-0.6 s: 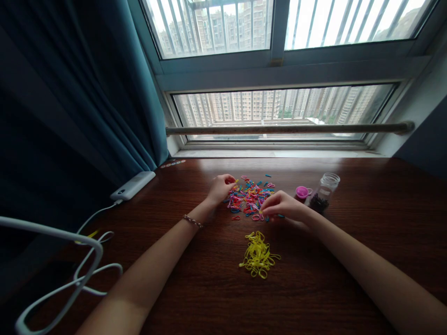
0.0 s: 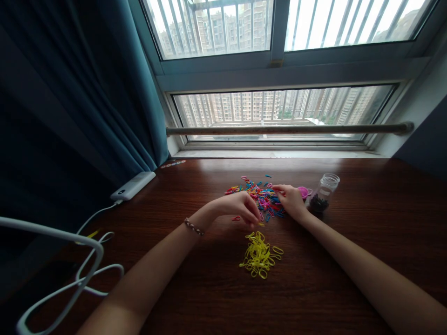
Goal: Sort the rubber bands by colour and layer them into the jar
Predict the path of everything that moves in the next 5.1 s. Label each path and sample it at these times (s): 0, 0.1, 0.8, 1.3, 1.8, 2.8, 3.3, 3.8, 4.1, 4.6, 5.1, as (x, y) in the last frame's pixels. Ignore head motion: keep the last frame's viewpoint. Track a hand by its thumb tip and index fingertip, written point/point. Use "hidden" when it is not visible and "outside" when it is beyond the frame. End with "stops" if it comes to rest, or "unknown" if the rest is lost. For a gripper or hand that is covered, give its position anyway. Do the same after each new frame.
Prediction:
yellow rubber band: (261, 224) (260, 240) hidden hidden hidden hidden hidden hidden hidden hidden hidden
yellow rubber band: hidden hidden hidden (233, 188) (235, 188) (234, 187) (241, 183) (258, 237) hidden hidden hidden
yellow rubber band: hidden hidden hidden hidden hidden hidden (275, 187) (272, 185) (256, 233) hidden hidden
left hand: (259, 224)/(261, 224) (261, 239)/(263, 240) (262, 235)/(267, 236) (232, 186)/(231, 186) (233, 187)/(233, 187) (237, 186)/(233, 185) (242, 183)/(242, 185) (258, 236)/(264, 236) (240, 186)/(241, 185) (239, 191)/(241, 190) (242, 185)/(242, 184)
right hand: (276, 190)/(271, 189) (275, 192)/(270, 190) (275, 192)/(272, 193) (270, 190)/(267, 190) (259, 210)/(259, 215) (278, 193)/(273, 191) (278, 191)/(275, 186) (275, 186)/(273, 184) (260, 229)/(256, 229) (266, 198)/(258, 195) (270, 190)/(264, 189)

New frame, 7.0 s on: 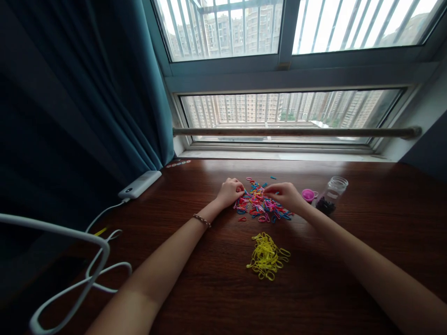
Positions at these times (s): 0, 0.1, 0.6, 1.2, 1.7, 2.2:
yellow rubber band: hidden hidden (242, 184) (249, 183) (255, 191) (267, 233)
left hand: (244, 192)/(243, 192) (243, 191)/(243, 191) (242, 186)/(243, 186) (244, 185)/(247, 185) (255, 191)/(255, 190) (265, 233)/(267, 234)
right hand: (266, 194)/(262, 194) (265, 184)/(261, 183) (260, 182)/(255, 180) (264, 183)/(265, 182) (280, 226)/(276, 225) (298, 211)/(286, 205)

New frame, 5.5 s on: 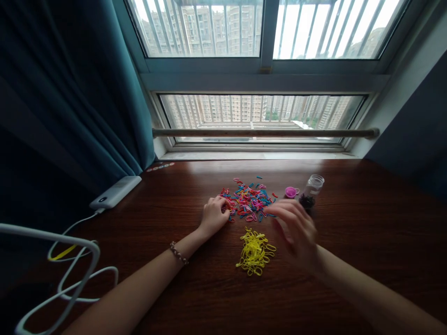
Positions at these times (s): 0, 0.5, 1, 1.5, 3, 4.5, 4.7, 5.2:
yellow rubber band: hidden (246, 192) (250, 191) (255, 186) hidden hidden hidden hidden
left hand: (227, 210)/(230, 209) (231, 207)/(230, 209) (231, 205)/(230, 208) (231, 205)/(231, 208) (231, 204)/(233, 203) (257, 234)/(256, 225) (260, 243)/(260, 230) (261, 259)/(262, 245)
right hand: (266, 214)/(255, 206) (250, 196)/(246, 191) (253, 191)/(252, 192) (257, 186)/(257, 188) (250, 202)/(250, 204) (250, 196)/(247, 194) (251, 196)/(247, 193) (256, 195)/(248, 193)

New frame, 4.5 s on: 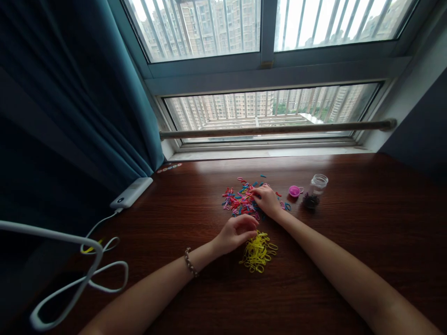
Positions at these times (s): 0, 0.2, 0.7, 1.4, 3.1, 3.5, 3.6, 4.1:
left hand: (257, 235)/(257, 226) (260, 243)/(261, 231) (261, 258)/(263, 245) (240, 198)/(247, 195) (253, 243)/(257, 243) (253, 244)/(257, 244) (253, 245)/(258, 244) (256, 248)/(258, 244)
right hand: (253, 195)/(250, 194) (254, 196)/(250, 193) (258, 195)/(251, 192) (261, 189)/(254, 185) unknown

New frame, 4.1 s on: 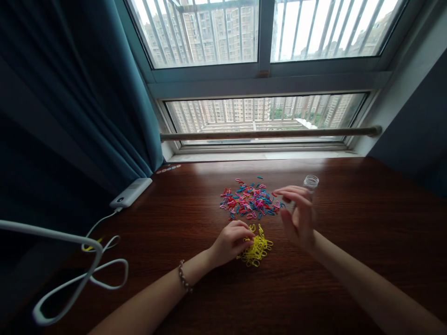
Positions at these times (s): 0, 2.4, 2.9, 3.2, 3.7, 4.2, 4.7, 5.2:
yellow rubber band: hidden hidden hidden (238, 202) (236, 199) (242, 198) (254, 238) hidden
left hand: (253, 243)/(255, 239) (235, 205)/(238, 206) (236, 205)/(239, 204) (235, 204)/(238, 203) (236, 202)/(236, 203) (241, 200)/(240, 200) (255, 239)/(257, 239) (240, 197)/(243, 196)

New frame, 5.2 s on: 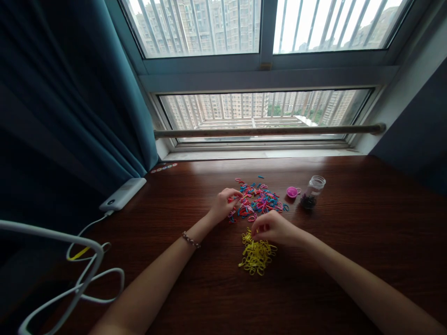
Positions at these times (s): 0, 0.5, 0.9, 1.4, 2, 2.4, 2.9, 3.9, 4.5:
yellow rubber band: hidden hidden (252, 197) (253, 194) (259, 190) (256, 230) hidden hidden hidden
left hand: (241, 199)/(244, 197) (237, 203)/(246, 201) (232, 199)/(240, 199) (233, 200)/(242, 199) (232, 198)/(240, 196) (232, 200)/(241, 194) (234, 196)/(237, 194) (235, 195)/(238, 197) (244, 201)/(246, 198)
right hand: (252, 238)/(252, 238) (253, 201)/(246, 198) (257, 200)/(252, 201) (257, 200)/(252, 199) (259, 192)/(260, 189) (258, 227)/(255, 229) (257, 200)/(251, 197) (256, 199)/(251, 196) (261, 193)/(262, 193)

